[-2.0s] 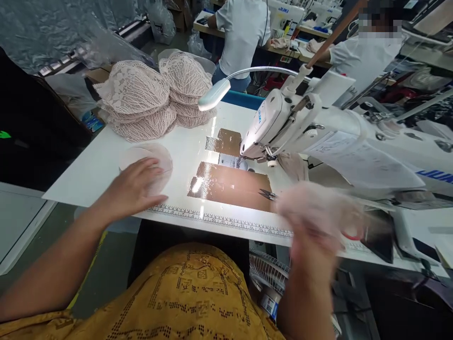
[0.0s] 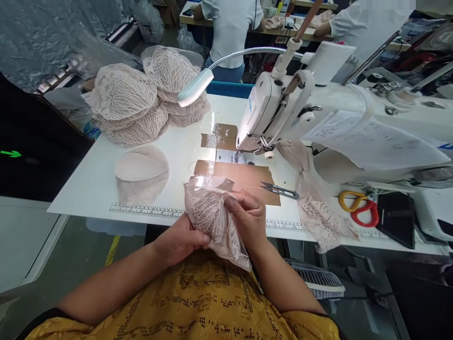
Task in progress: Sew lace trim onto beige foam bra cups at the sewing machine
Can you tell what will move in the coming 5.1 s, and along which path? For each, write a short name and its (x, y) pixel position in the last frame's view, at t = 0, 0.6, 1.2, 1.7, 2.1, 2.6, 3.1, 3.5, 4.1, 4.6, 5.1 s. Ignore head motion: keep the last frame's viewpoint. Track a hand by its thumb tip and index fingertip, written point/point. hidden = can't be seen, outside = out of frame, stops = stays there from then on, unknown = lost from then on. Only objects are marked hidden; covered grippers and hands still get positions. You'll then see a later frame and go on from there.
beige foam bra cup with lace: (212, 215) (208, 220) (210, 219) (216, 213) (206, 210) (200, 146) (214, 164) (214, 166) (215, 159) (215, 157) (211, 188)
left hand: (215, 240)/(217, 226) (188, 226)/(193, 185) (214, 209)/(216, 204) (223, 193)/(221, 200) (211, 176)/(207, 183) (213, 150)/(209, 158) (241, 177)/(233, 182) (234, 168)/(236, 166) (230, 164)/(238, 159) (226, 160)/(230, 151) (220, 168)/(228, 169)
right hand: (225, 198)/(221, 198) (213, 210)/(215, 212) (219, 200)/(222, 207) (227, 193)/(229, 200) (234, 209)/(225, 196) (262, 188)/(250, 181) (242, 177)/(234, 176) (244, 174)/(235, 170) (245, 175)/(235, 168) (246, 176)/(234, 170) (243, 181)/(230, 181)

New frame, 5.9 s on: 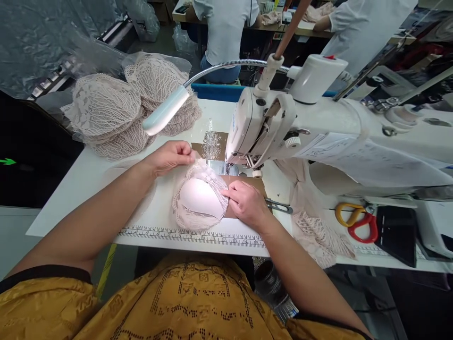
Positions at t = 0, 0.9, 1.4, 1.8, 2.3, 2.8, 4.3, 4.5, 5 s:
beige foam bra cup with lace: (200, 196) (210, 208) (205, 196) (195, 190) stops
left hand: (196, 161)/(181, 155) (220, 191)/(226, 178) (212, 183)/(225, 174) (221, 194)/(214, 198) (215, 192)/(212, 198) (223, 206)/(227, 201) (220, 199)/(212, 202) (219, 197)/(211, 203) (220, 204)/(226, 200)
right hand: (232, 195)/(221, 194) (240, 190)/(227, 183) (238, 189)/(226, 182) (243, 190)/(230, 186) (230, 208)/(221, 203) (233, 214)/(222, 208) (242, 208)/(231, 202) (240, 210)/(229, 204) (234, 211)/(225, 208)

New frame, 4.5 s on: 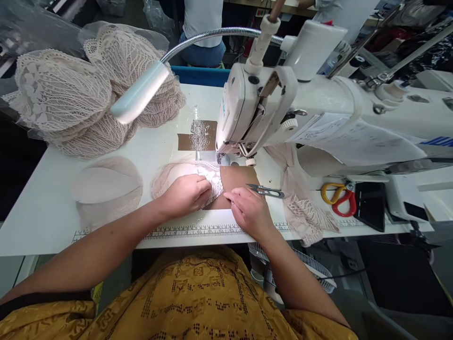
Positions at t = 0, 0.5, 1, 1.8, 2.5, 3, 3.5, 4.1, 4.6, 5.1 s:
beige foam bra cup with lace: (186, 183) (185, 183) (185, 183) (186, 181) (188, 161) (185, 154) (185, 154) (194, 185) (194, 182) (194, 172)
left hand: (212, 190)/(204, 196) (214, 197)/(219, 192) (212, 197)/(220, 189) (211, 185)/(219, 178) (206, 165)/(218, 158) (208, 169)/(218, 166) (204, 163)/(215, 157) (209, 177)/(204, 180) (206, 178)/(218, 168) (208, 172)/(219, 168)
right hand: (235, 201)/(223, 195) (229, 202)/(220, 200) (233, 198)/(221, 191) (230, 194)/(221, 192) (228, 178)/(219, 173) (227, 175)/(218, 167) (229, 174)/(217, 167) (231, 175)/(220, 170) (225, 176)/(217, 171) (225, 174)/(218, 168)

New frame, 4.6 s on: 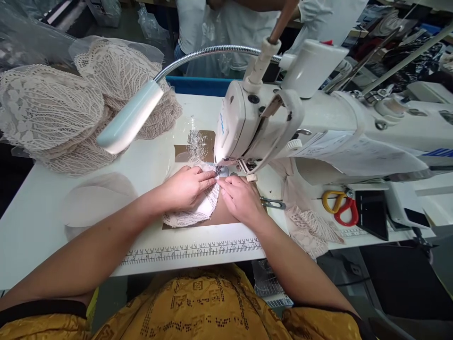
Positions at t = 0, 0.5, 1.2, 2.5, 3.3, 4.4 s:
beige foam bra cup with lace: (192, 195) (192, 186) (192, 176) (190, 176) stops
left hand: (204, 191)/(217, 180) (206, 185)/(218, 180) (210, 184)/(217, 176) (209, 192)/(211, 184) (205, 195)/(203, 197) (205, 185)/(197, 190)
right hand: (224, 188)/(216, 183) (224, 187)/(216, 180) (224, 187)/(216, 179) (227, 189)/(216, 182) (224, 194)/(216, 194) (220, 202)/(211, 199)

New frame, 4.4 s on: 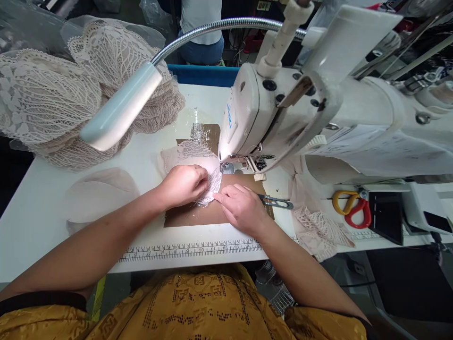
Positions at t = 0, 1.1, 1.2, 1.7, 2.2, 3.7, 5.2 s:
beige foam bra cup with lace: (193, 170) (192, 168) (192, 168) (191, 169) (189, 163) (185, 156) (169, 148)
beige foam bra cup with lace: (101, 197) (101, 197) (101, 197) (101, 197) (101, 197) (101, 197) (198, 227)
left hand: (208, 182)/(200, 187) (212, 187)/(218, 184) (212, 186)/(220, 182) (214, 187)/(221, 180) (214, 179)/(219, 169) (209, 172)/(215, 165) (201, 202)/(215, 182)
right hand: (224, 201)/(214, 197) (225, 199)/(216, 197) (225, 198)/(217, 195) (228, 195)/(219, 193) (232, 186)/(221, 178) (231, 186)/(220, 178) (228, 198)/(226, 205)

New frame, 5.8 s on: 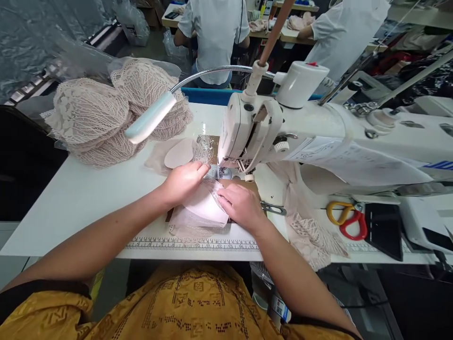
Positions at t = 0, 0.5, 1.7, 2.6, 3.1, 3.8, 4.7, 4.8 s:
beige foam bra cup with lace: (201, 207) (201, 211) (200, 202) (194, 190) (194, 188) (197, 183) (199, 176) (198, 176)
left hand: (198, 175)/(207, 170) (212, 199)/(218, 190) (211, 194)/(220, 176) (210, 192)/(214, 186) (212, 190)/(220, 183) (212, 189)/(221, 182) (200, 201)/(206, 196) (195, 205)/(205, 200)
right hand: (221, 196)/(219, 198) (221, 196)/(219, 193) (224, 189)/(221, 183) (227, 192)/(219, 189) (228, 188)/(220, 182) (227, 187)/(221, 181) (226, 192)/(218, 188) (225, 194)/(216, 190)

